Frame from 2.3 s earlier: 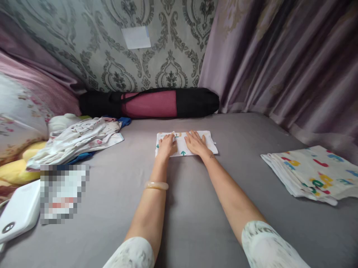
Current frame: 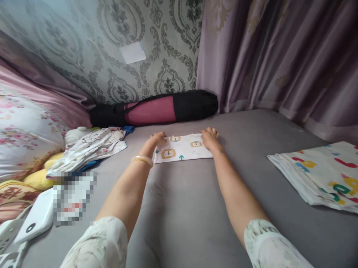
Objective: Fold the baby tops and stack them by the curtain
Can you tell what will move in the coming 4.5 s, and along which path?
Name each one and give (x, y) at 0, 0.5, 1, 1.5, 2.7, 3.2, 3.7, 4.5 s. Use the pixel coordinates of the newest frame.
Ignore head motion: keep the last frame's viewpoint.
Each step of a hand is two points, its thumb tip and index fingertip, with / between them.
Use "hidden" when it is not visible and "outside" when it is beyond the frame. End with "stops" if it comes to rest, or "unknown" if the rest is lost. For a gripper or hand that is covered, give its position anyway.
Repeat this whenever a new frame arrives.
white baby top with orange lion print: (183, 147) (184, 145) (181, 145) (182, 167) stops
left hand: (164, 141)/(166, 138) (161, 137)/(163, 136) (150, 142)/(156, 140) (151, 182)/(159, 180) (178, 163)/(177, 155) (171, 162)/(165, 157) (167, 163)/(163, 157) (175, 163)/(173, 154)
right hand: (204, 136)/(200, 134) (205, 131)/(200, 129) (212, 139)/(204, 137) (219, 174)/(209, 174) (181, 164)/(179, 154) (191, 160)/(194, 151) (201, 158)/(204, 149) (191, 158)/(191, 151)

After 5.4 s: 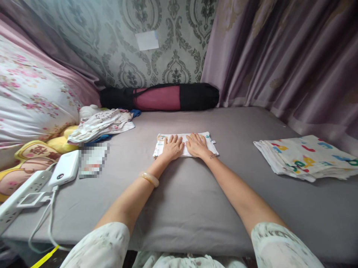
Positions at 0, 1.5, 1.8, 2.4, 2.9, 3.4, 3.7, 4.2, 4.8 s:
left hand: (183, 144)/(182, 139) (151, 139)/(151, 139) (149, 138)/(146, 139) (148, 137)/(148, 139) (149, 137)/(147, 140) (155, 136)/(156, 135) (166, 143)/(166, 139) (172, 149)/(173, 143) (172, 149)/(172, 142)
right hand: (188, 142)/(187, 137) (172, 143)/(173, 138) (164, 142)/(166, 136) (160, 142)/(163, 137) (154, 144)/(156, 137) (169, 143)/(170, 137) (169, 143)/(170, 138) (178, 143)/(178, 137) (189, 143)/(188, 137)

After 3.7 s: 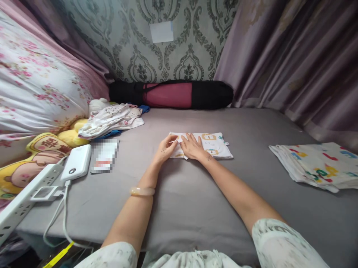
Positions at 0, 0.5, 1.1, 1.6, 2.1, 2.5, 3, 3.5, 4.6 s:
left hand: (179, 142)/(179, 138) (184, 149)/(185, 142) (184, 148)/(184, 141) (184, 149)/(184, 142) (184, 148)/(184, 142) (197, 153)/(196, 144) (196, 154)/(194, 145) (169, 142)/(166, 145) (176, 138)/(169, 140)
right hand: (181, 143)/(181, 136) (190, 143)/(190, 136) (201, 143)/(200, 137) (211, 141)/(209, 136) (214, 142)/(215, 135) (197, 148)/(198, 139) (198, 148)/(198, 140) (230, 143)/(227, 145) unknown

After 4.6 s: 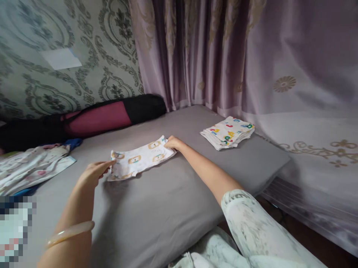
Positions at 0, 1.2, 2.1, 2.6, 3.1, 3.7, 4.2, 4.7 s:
white baby top with orange lion print: (140, 159) (220, 123) (230, 121) (231, 125) (229, 126) stops
left hand: (118, 160)/(112, 165) (207, 126)/(205, 129) (218, 130)/(216, 132) (219, 133)/(215, 137) (221, 135)/(215, 138) (220, 137)/(213, 139) (214, 136)/(211, 137) (213, 136)/(211, 137)

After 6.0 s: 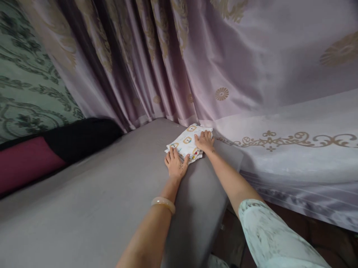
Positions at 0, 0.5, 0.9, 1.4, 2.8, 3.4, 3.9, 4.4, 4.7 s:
left hand: (188, 155)/(177, 147) (181, 161)/(174, 153) (153, 173)/(156, 169) (66, 218)/(76, 209) unknown
right hand: (196, 135)/(202, 132) (195, 137)/(199, 132) (161, 153)/(161, 150) (110, 189)/(110, 189) (102, 196)/(101, 196) (101, 197)/(100, 197) stops

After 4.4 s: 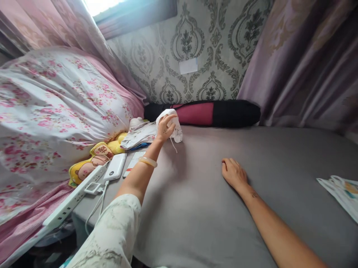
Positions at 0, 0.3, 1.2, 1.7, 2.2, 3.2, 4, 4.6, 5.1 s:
white speckled baby top with ties: (170, 125) (191, 134) (210, 151) (224, 155) (223, 159) (223, 155) (231, 154) (231, 158) (232, 164)
left hand: (175, 122)/(176, 117) (191, 124)/(188, 114) (228, 138)/(227, 137) (222, 144)/(219, 140) (232, 153)/(229, 154) (208, 160)/(208, 156) (216, 161)/(214, 156) (206, 146)/(205, 149) (215, 156)/(215, 157)
right hand: (225, 164)/(222, 163) (225, 164)/(222, 164) (230, 157)/(226, 158) (264, 154)/(257, 153) (255, 157)/(248, 154) (248, 149)/(245, 150) (262, 142)/(258, 143) (262, 149)/(259, 152) (257, 153)/(255, 156)

